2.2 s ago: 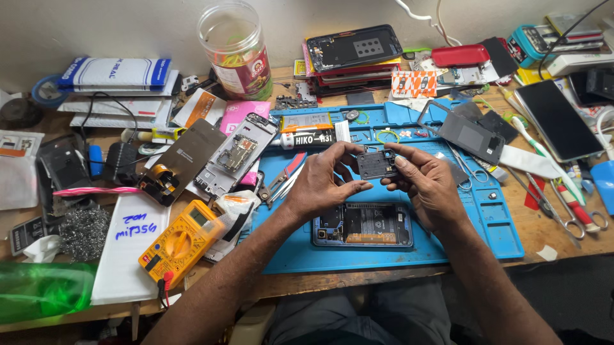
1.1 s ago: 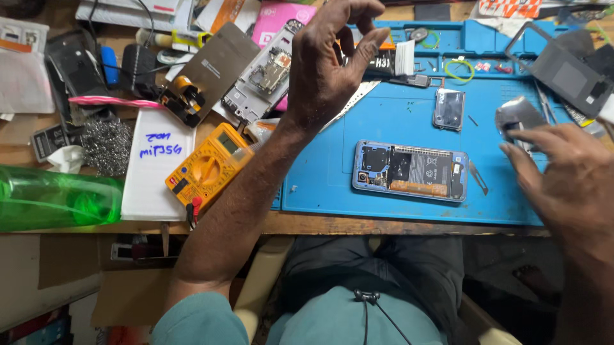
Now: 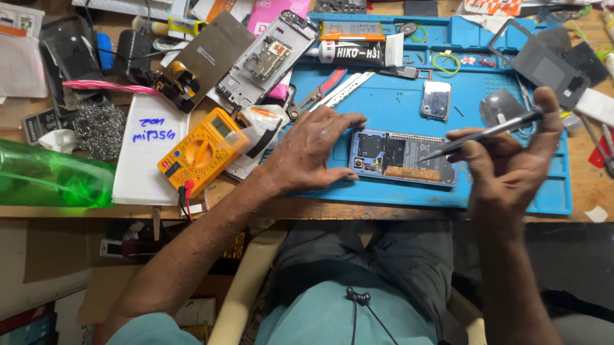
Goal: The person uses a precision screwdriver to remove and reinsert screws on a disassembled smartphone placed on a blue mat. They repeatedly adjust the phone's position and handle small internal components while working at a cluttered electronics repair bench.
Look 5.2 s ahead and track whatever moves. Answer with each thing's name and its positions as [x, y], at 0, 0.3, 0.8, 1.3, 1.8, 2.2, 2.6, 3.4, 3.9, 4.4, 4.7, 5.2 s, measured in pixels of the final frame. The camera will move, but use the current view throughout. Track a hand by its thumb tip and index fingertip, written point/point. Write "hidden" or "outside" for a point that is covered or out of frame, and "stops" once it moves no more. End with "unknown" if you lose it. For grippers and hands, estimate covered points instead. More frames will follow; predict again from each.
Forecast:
opened blue smartphone: [404, 158] [405, 154] [412, 155] [409, 155] [416, 157] [416, 158] [416, 157] [413, 156] [412, 156] [412, 159] [414, 158] [398, 146]
precision screwdriver: [483, 135] [427, 141] [502, 162] [413, 150] [412, 161] [410, 158] [410, 164] [399, 171] [392, 176] [419, 152] [535, 138] outside
left hand: [357, 182]/[364, 117] [359, 182]/[367, 118] [367, 158]/[381, 157] [369, 186]/[375, 130] [380, 192]/[381, 137] [380, 194]/[382, 138] [380, 194]/[381, 137] [377, 184]/[378, 131] [372, 182]/[377, 133] [372, 184]/[375, 129] [363, 186]/[370, 132] [347, 169]/[352, 119]
right hand: [470, 143]/[536, 102] [411, 152]/[466, 115] [502, 163]/[558, 118] [404, 177]/[402, 163] [406, 184]/[412, 176] [404, 181]/[412, 177] [402, 182]/[417, 181] [404, 180]/[380, 147] [418, 167]/[373, 159] [425, 160]/[397, 132] [549, 132]/[510, 140] outside

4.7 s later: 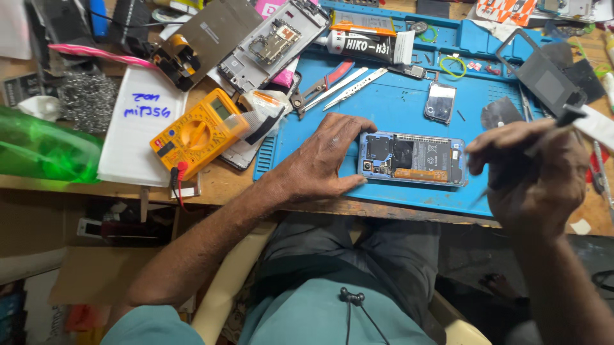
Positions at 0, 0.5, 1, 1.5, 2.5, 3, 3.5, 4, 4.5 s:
opened blue smartphone: [413, 159] [403, 146] [394, 151] [415, 158] stops
precision screwdriver: [532, 149] [605, 166] [466, 156] [542, 152] [418, 147] [421, 147] [396, 143] [405, 135] [395, 142]
left hand: [359, 183]/[371, 129] [344, 165]/[354, 114] [332, 168]/[343, 117] [352, 171]/[364, 118] [354, 148]/[364, 133] [354, 148]/[365, 132] [377, 149]/[398, 102] [396, 148]/[430, 95] [390, 156]/[418, 103]
right hand: [547, 144]/[508, 149] [608, 162]/[609, 152] [459, 161]/[466, 155] [594, 144]/[535, 142] [397, 152]/[455, 119] [401, 153]/[450, 122] [397, 160]/[413, 112] [404, 144]/[410, 105] [397, 147]/[408, 109]

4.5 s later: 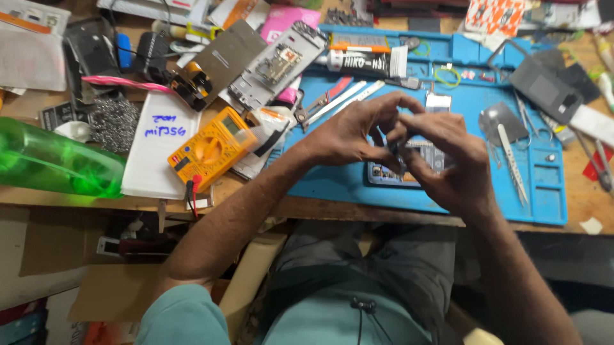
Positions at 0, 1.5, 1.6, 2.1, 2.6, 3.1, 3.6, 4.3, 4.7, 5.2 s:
precision screwdriver: [396, 149] [409, 141] [422, 134] [456, 77] [475, 80] [407, 168] [402, 167] [396, 163] [398, 161] [380, 181]
left hand: [393, 163]/[417, 112] [380, 128]/[390, 111] [380, 130]/[387, 122] [390, 101]/[394, 92] [397, 109]/[400, 104] [374, 155]/[375, 126] [371, 158]/[372, 129] [336, 166]/[339, 161] [284, 174]/[283, 156] [378, 190]/[388, 158]
right hand: [398, 154]/[406, 117] [400, 157]/[432, 105] [408, 151]/[449, 98] [439, 90]/[504, 40] [454, 89]/[527, 55] [394, 178]/[430, 147] [385, 181]/[415, 153] [399, 162]/[406, 144] [389, 161]/[403, 138] [382, 187]/[385, 171]

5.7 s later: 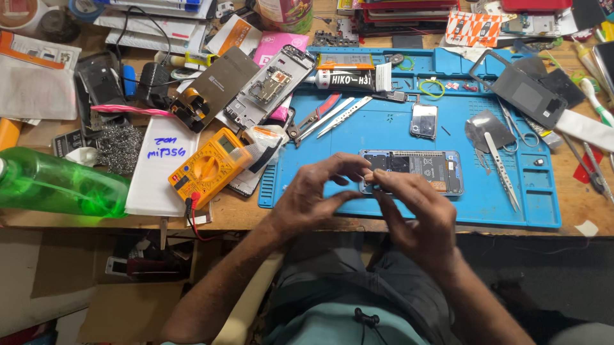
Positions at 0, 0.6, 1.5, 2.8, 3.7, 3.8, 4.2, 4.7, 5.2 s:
opened blue smartphone: [412, 172] [412, 172] [412, 172] [412, 172] [412, 172] [412, 172] [391, 169] stops
precision screwdriver: [374, 186] [389, 188] [397, 184] [447, 107] [499, 136] [499, 154] [544, 181] [476, 184] [468, 185]
left hand: [360, 193]/[364, 165] [334, 184]/[332, 169] [336, 189]/[336, 174] [394, 134]/[385, 127] [372, 188]/[372, 137] [367, 206]/[371, 140] [344, 195]/[349, 137] [387, 200]/[412, 158] [389, 199]/[413, 163]
right hand: [374, 195]/[375, 175] [388, 202]/[397, 174] [391, 197]/[408, 161] [433, 116]/[499, 77] [482, 155]/[569, 133] [488, 168]/[579, 149] [524, 189]/outside [459, 189]/[520, 170] [452, 192]/[505, 173]

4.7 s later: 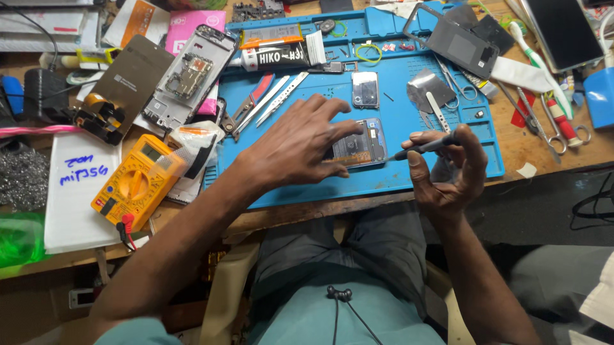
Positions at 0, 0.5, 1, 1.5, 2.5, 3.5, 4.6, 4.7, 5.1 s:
precision screwdriver: [425, 147] [418, 148] [398, 152] [397, 134] [396, 144] [403, 144] [424, 119] [439, 111] [443, 112]
left hand: [345, 177]/[362, 130] [347, 175]/[365, 134] [352, 173]/[368, 129] [409, 160]/[431, 97] [396, 163]/[411, 115] [374, 159]/[388, 119] [369, 144]/[369, 136] [363, 127]/[361, 122] [336, 88]/[335, 87]
right hand: [411, 153]/[462, 127] [405, 158]/[449, 132] [392, 163]/[417, 131] [401, 144]/[406, 121] [400, 153]/[409, 123] [397, 157]/[414, 122] [407, 131]/[476, 89] [420, 117]/[495, 83] [424, 122]/[495, 95]

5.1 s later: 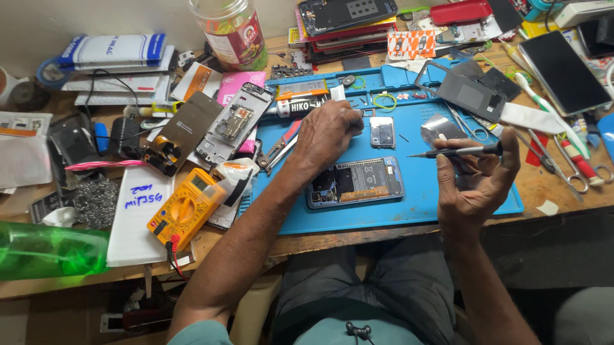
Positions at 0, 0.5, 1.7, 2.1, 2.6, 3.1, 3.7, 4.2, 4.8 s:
precision screwdriver: [458, 151] [457, 158] [449, 156] [442, 155] [439, 154] stops
left hand: [358, 130]/[356, 130] [326, 123]/[342, 120] [344, 120]/[360, 114] [348, 112]/[357, 108] [352, 108]/[351, 110] [351, 112]/[349, 112] [354, 107]/[349, 106] [341, 136]/[338, 131] [323, 135]/[344, 135]
right hand: [441, 160]/[506, 136] [443, 167]/[509, 144] [433, 164]/[496, 136] [428, 163]/[486, 132] [427, 163]/[482, 126] [424, 163]/[477, 126] stops

